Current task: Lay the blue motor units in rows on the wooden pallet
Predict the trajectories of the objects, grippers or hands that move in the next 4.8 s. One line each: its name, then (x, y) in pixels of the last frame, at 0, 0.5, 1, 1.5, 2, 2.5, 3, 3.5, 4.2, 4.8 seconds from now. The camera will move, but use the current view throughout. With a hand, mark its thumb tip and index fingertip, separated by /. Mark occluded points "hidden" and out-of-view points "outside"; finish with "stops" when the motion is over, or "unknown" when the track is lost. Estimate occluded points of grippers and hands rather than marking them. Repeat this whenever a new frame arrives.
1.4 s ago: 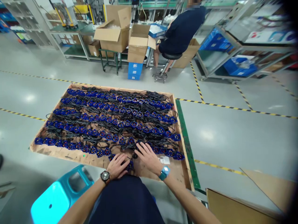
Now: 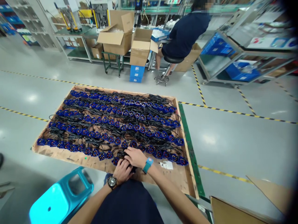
blue motor unit with black cable: (132, 168) (128, 166) (127, 166) (130, 168) (130, 164) (130, 162) (130, 161) (133, 164) stops
left hand: (134, 172)/(132, 165) (123, 170)/(119, 156) (121, 166)/(116, 155) (124, 171)/(125, 159) (126, 167)/(126, 156) (133, 165)/(127, 150) (133, 167)/(131, 153) (134, 170)/(132, 154) stops
right hand: (125, 157)/(124, 153) (131, 158)/(129, 150) (130, 152)/(126, 149) (134, 160)/(129, 153) (134, 169)/(132, 159) (134, 154)/(133, 146) (132, 155)/(131, 150) (141, 152)/(139, 147) (141, 153)/(138, 147) (137, 161)/(138, 152)

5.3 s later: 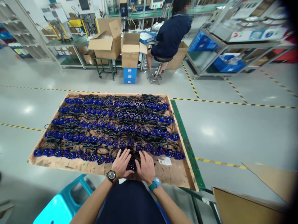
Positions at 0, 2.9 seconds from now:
left hand: (133, 171)/(131, 155) outside
right hand: (137, 160)/(139, 152) outside

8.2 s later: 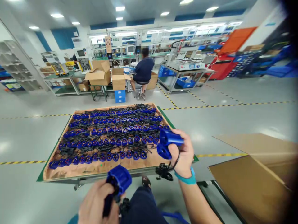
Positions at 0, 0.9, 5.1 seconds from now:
blue motor unit with black cable: (119, 180) (158, 149) (161, 155)
blue motor unit with black cable: (168, 143) (140, 129) hidden
left hand: (110, 190)/(112, 189) (156, 158)/(157, 158) (166, 165)/(158, 164)
right hand: (169, 144)/(173, 132) (141, 130)/(137, 128) (154, 152)/(151, 151)

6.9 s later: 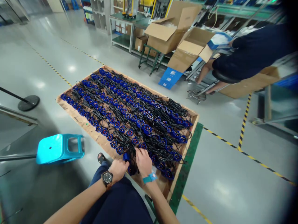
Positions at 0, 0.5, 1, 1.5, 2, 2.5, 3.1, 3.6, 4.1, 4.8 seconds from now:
blue motor unit with black cable: (127, 158) (128, 160) (140, 164) (141, 166) (147, 163) stops
blue motor unit with black cable: (147, 130) (147, 130) (147, 130) (147, 130) (159, 129) (177, 175) (143, 179) (144, 181) stops
left hand: (124, 168)/(126, 167) (127, 163)/(125, 167) (130, 169)/(135, 160) (132, 169)/(138, 159) (142, 124)/(148, 123) (151, 152)/(147, 150) (140, 173)/(141, 167) (148, 193)/(151, 176) (147, 186)/(150, 173) (147, 185)/(150, 176)
right hand: (138, 152)/(135, 148) (132, 173)/(136, 163) (138, 168)/(136, 161) (150, 143)/(148, 137) (159, 130)/(162, 125) (179, 180)/(177, 169) (148, 185)/(144, 181) (176, 164)/(183, 168) (164, 143)/(170, 146) (162, 141)/(174, 146)

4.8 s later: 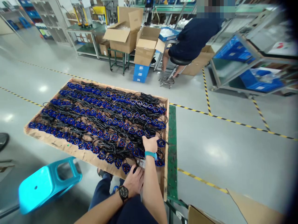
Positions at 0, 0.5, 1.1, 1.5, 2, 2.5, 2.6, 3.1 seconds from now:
blue motor unit with black cable: (143, 182) (143, 183) hidden hidden hidden (126, 169) stops
left hand: (145, 184)/(146, 174) (149, 188)/(146, 172) (147, 187)/(148, 174) (145, 186)/(148, 176) (118, 163)/(121, 161) (120, 153)/(122, 153) (119, 152)/(120, 151) (117, 151)/(119, 149)
right hand: (145, 137)/(157, 137) (160, 147)/(166, 138) (131, 159)/(129, 148) (133, 161)/(132, 156) (122, 154)/(120, 150) (126, 151)/(121, 146) (125, 151)/(121, 146) (119, 143)/(114, 136)

